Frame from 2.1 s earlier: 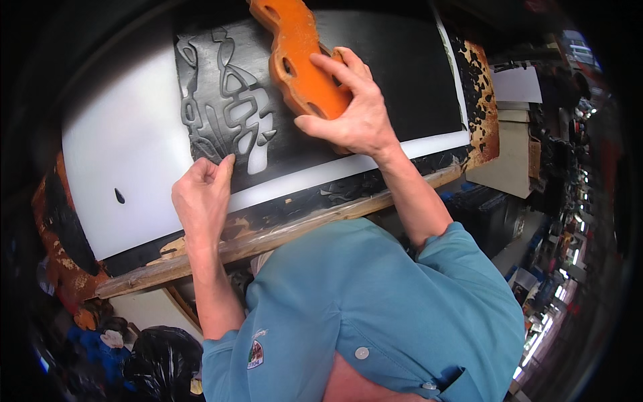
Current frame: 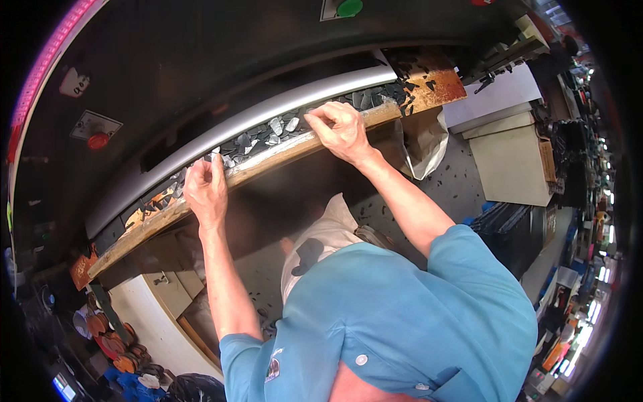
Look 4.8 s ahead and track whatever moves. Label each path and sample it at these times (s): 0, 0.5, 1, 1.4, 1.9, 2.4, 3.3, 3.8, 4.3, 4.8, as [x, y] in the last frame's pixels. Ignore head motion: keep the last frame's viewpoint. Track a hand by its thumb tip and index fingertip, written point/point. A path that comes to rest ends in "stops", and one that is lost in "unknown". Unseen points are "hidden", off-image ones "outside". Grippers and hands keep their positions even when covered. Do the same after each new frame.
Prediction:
orange sole-shaped cutting die: hidden [212, 77] [216, 57] [222, 49] [252, 40] [272, 46] [265, 59] [267, 64] [269, 69] [271, 75]
sliding press table with white cutting board: [251, 121] [251, 127] [251, 127] [251, 127] [251, 127] [251, 127] [264, 135] [268, 120] [271, 112] [262, 111]
left hand: [218, 157]/[212, 175] [222, 156]/[219, 171] [204, 105]/[193, 82] [247, 73]/[244, 76] [210, 117]/[213, 131] [222, 93]/[219, 91] [251, 165]/[243, 172] [234, 149]/[225, 165] [230, 142]/[218, 166] [224, 145]/[215, 167]
right hand: [310, 118]/[315, 120] [215, 114]/[229, 68] [213, 92]/[227, 54] [220, 60]/[231, 49] [252, 47]/[259, 34] [278, 88]/[278, 46] [262, 84]/[268, 48] [333, 36]/[335, 36] [330, 104]/[333, 104] [334, 110]/[334, 109]

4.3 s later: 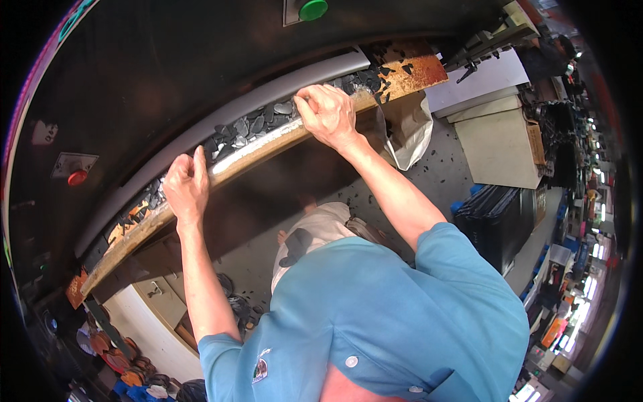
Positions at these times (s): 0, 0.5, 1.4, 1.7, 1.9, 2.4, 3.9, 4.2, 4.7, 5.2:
orange sole-shaped cutting die: [232, 68] [234, 74] [232, 35] [238, 22] [244, 20] [288, 5] [296, 41] stops
sliding press table with white cutting board: [241, 111] [232, 110] [232, 117] [232, 117] [232, 117] [232, 117] [243, 128] [246, 111] [241, 111] [242, 122]
left hand: [199, 149]/[190, 175] [193, 153]/[187, 177] [215, 95]/[211, 78] [264, 66]/[247, 63] [263, 64]/[254, 65] [240, 91]/[229, 98] [231, 146]/[223, 154] [226, 138]/[217, 152] [228, 135]/[217, 152] [235, 140]/[225, 156]
right hand: [299, 98]/[303, 98] [304, 104]/[304, 103] [237, 65]/[245, 29] [247, 34]/[254, 20] [254, 30]/[256, 16] [289, 17]/[293, 5] outside [319, 62]/[323, 66] [311, 82]/[318, 83] [322, 87]/[328, 88]

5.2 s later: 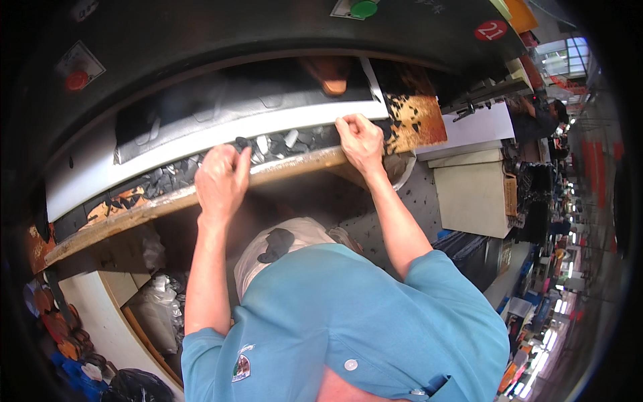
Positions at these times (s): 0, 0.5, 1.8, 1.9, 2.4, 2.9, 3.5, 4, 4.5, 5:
orange sole-shaped cutting die: [330, 72] [323, 47] [371, 34] [374, 36] [445, 39] [375, 48] [352, 56] stops
black rubber sole cutout: hidden hidden [351, 50] [336, 56] [306, 52] [299, 51] [301, 45] [298, 58] [250, 82] hidden
left hand: [246, 152]/[232, 165] [262, 167]/[248, 174] [343, 65]/[338, 74] [319, 67]/[317, 82] [288, 76]/[290, 85] [280, 67]/[288, 78] [278, 66]/[292, 70] [270, 73]/[281, 81] [233, 98]/[244, 100] [153, 129]/[154, 128]
right hand: [338, 121]/[342, 123] [316, 87]/[345, 49] [383, 41]/[362, 33] [396, 42]/[369, 29] [481, 63]/[436, 27] [374, 54]/[380, 50] [289, 69]/[290, 52] [341, 21]/[339, 23] [328, 69]/[318, 40] outside

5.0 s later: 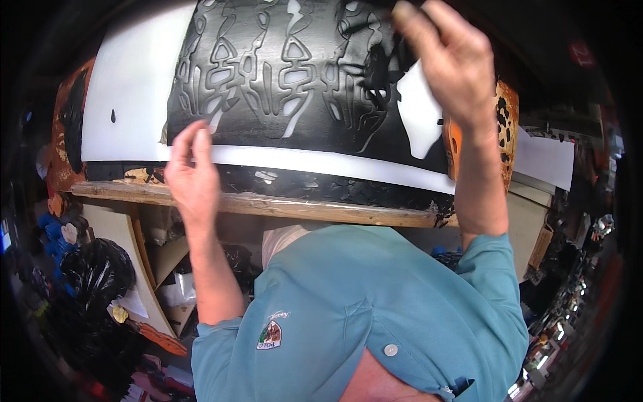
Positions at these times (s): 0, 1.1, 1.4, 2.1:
large black rubber sheet: [306, 75] [302, 75] [287, 72] [255, 62]
black rubber sole cutout: [189, 75] [189, 75] [190, 84] [199, 62]
left hand: [201, 129]/[204, 121] [183, 115]/[195, 108] [177, 112]/[192, 103] [216, 72]/[205, 81]
right hand: [398, 19]/[394, 15] [206, 140]/[200, 93] [203, 128]/[202, 88] [219, 66]/[215, 83]

